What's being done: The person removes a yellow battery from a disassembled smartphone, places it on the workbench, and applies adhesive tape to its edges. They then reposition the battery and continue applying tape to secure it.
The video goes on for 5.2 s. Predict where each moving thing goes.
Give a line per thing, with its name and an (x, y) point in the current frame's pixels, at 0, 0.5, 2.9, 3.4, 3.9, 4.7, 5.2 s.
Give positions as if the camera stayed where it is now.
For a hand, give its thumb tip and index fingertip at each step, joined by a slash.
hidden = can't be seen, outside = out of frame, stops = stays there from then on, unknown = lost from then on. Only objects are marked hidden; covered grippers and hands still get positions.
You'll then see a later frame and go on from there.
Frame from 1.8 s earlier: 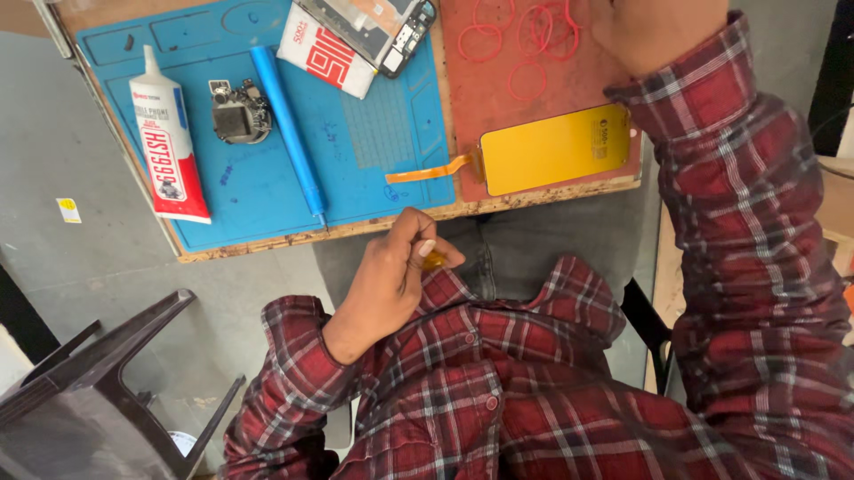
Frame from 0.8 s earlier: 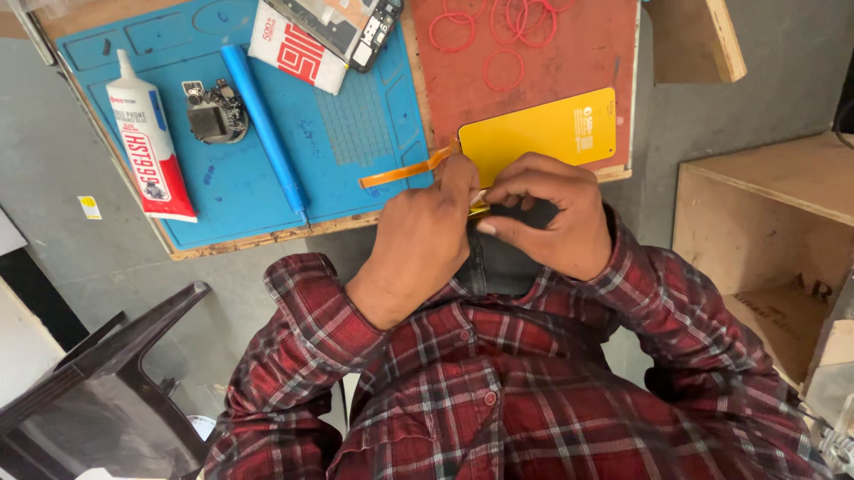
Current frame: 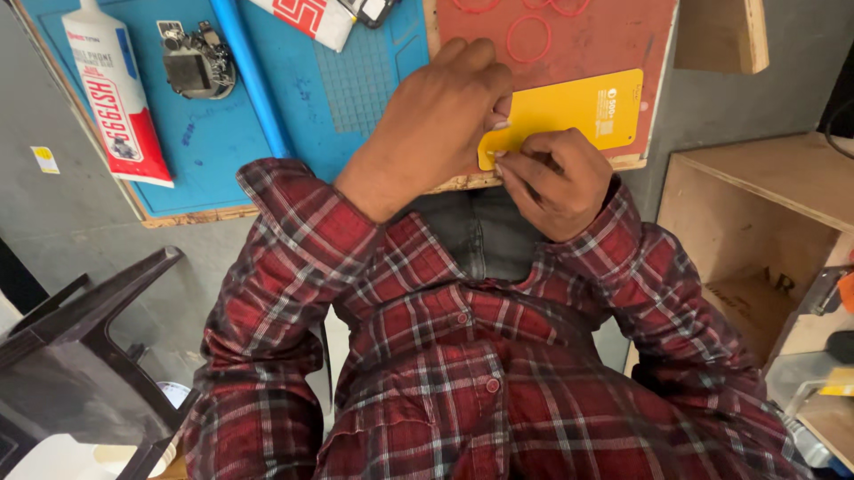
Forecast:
strip of amber tape: (495, 141) (489, 140) (486, 126) stops
left hand: (500, 123)/(496, 104) (487, 110)/(481, 107) unknown
right hand: (503, 168)/(503, 157) (495, 164)/(486, 154) (500, 156)/(488, 145) stops

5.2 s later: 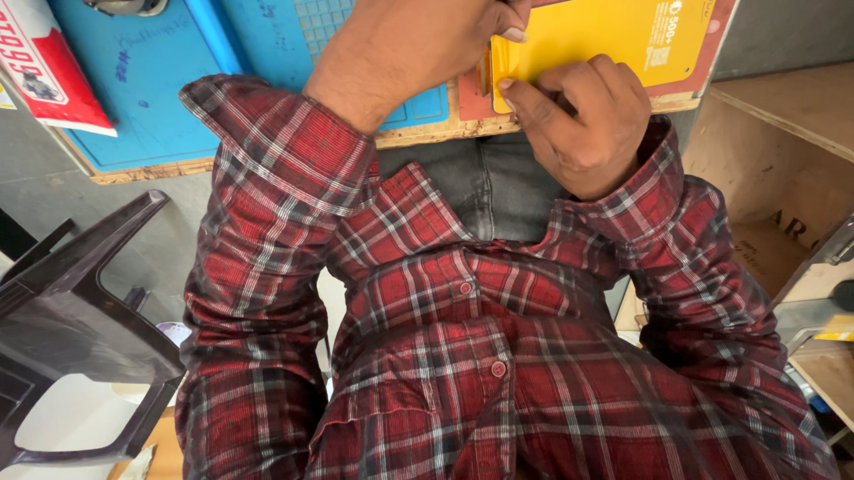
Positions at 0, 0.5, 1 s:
right hand: (524, 97)/(507, 83) (523, 101)/(507, 87) (527, 87)/(529, 75)

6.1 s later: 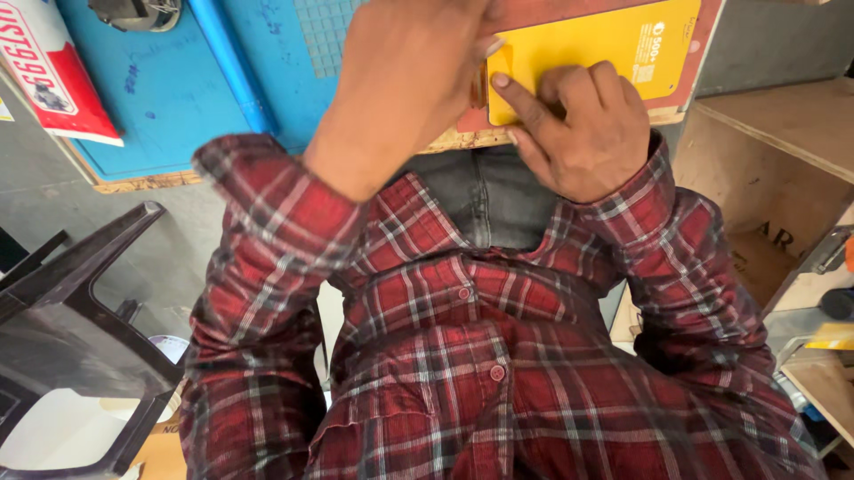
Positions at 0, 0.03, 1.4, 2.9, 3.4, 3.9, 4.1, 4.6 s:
left hand: (484, 52)/(474, 16) (484, 52)/(474, 16) (458, 63)/(449, 20) (472, 153)/(500, 85) (467, 145)/(493, 87) (467, 130)/(484, 93) (470, 136)/(484, 88) (467, 141)/(481, 81)
right hand: (518, 131)/(503, 80) (519, 129)/(503, 75) (522, 134)/(538, 115) (542, 55)/(555, 57) (542, 57)/(554, 63) (540, 54)/(557, 63) (543, 51)/(561, 52) (523, 129)/(527, 78)

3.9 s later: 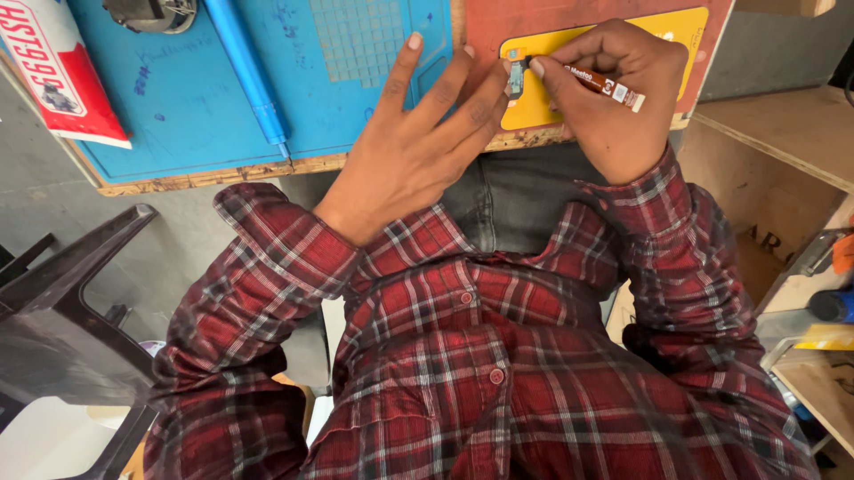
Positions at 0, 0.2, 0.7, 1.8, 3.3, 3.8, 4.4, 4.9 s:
yellow phone display panel with flex cable: (602, 68) (601, 68) (596, 71) (587, 80) (595, 76) (595, 77) (593, 76) (585, 81)
left hand: (468, 135)/(486, 98) (471, 141)/(486, 94) (468, 146)/(482, 86) (465, 140)/(503, 78) (466, 121)/(506, 53) (463, 120)/(503, 53) (460, 113)/(498, 66) (468, 128)/(511, 87)
right hand: (541, 61)/(557, 71) (544, 59)/(562, 59) (523, 134)/(528, 84) (574, 123)/(601, 63) (502, 161)/(504, 109) (502, 171)/(509, 118) (510, 158)/(505, 109) (585, 47)/(606, 13)

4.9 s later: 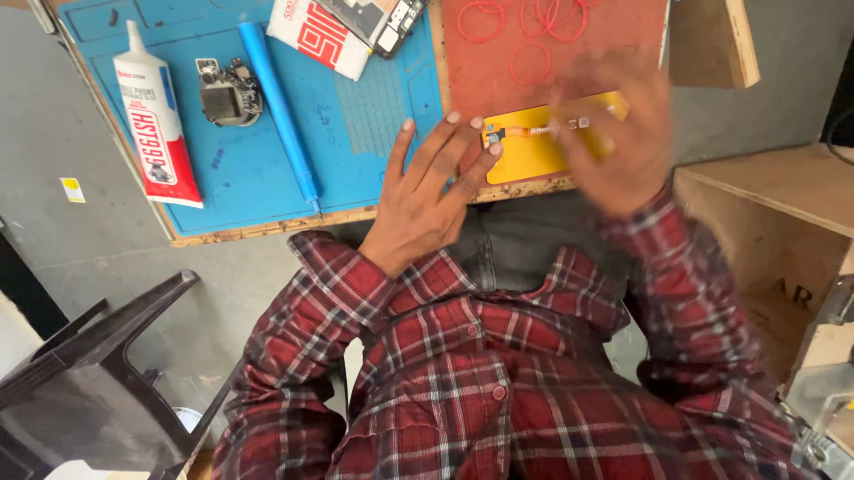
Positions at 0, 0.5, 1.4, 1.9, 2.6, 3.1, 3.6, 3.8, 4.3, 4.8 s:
roll of amber tape: hidden outside (529, 223) (487, 264) (493, 249) (486, 257) (473, 254) (468, 251) (477, 251) (480, 253)
left hand: (464, 182)/(494, 147) (434, 175)/(447, 132) (523, 234)/(520, 210) (483, 255)/(481, 250) (483, 258)/(488, 249) (473, 248)/(478, 237) (441, 243)/(450, 237) (437, 237)/(440, 232) (453, 235)/(452, 235) (454, 236)/(461, 230)
right hand: (549, 114)/(559, 89) (583, 16)/(574, 1) (530, 264)/(532, 247) (496, 298)/(502, 290) (494, 266)/(499, 266) unknown

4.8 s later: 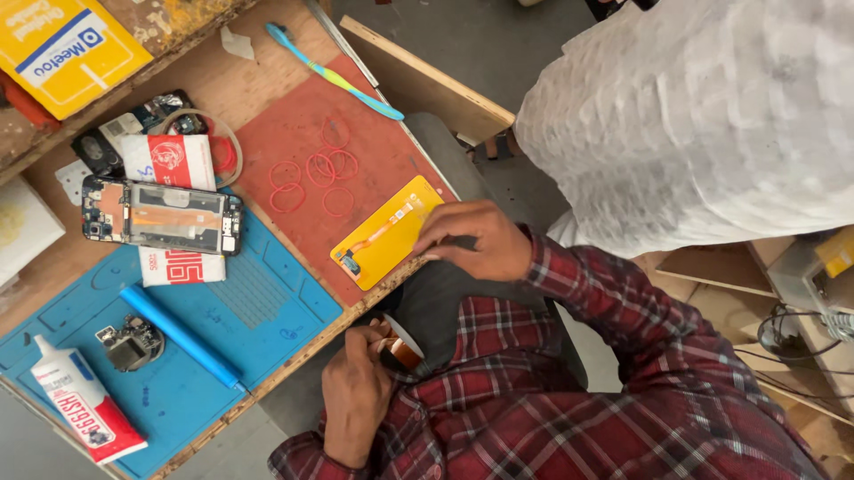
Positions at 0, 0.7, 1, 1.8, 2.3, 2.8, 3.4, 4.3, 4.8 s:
small metal blade: hidden hidden hidden (487, 235) (489, 238) (480, 245) (449, 278) (419, 309) (410, 327)
left hand: (372, 344)/(373, 336) (376, 343)/(375, 334) (375, 342)/(375, 340) (367, 336)/(365, 331) (367, 331)/(365, 333) (368, 332)/(366, 334) (368, 332)/(368, 322) (375, 320)/(370, 312) (378, 325)/(372, 309)
right hand: (431, 252)/(420, 245) (448, 239)/(443, 234) (580, 131)/(580, 130) (505, 226)/(503, 223) (499, 228)/(503, 226) (490, 237)/(493, 236) (460, 268)/(457, 266) (428, 311)/(421, 305) (423, 314)/(412, 318)

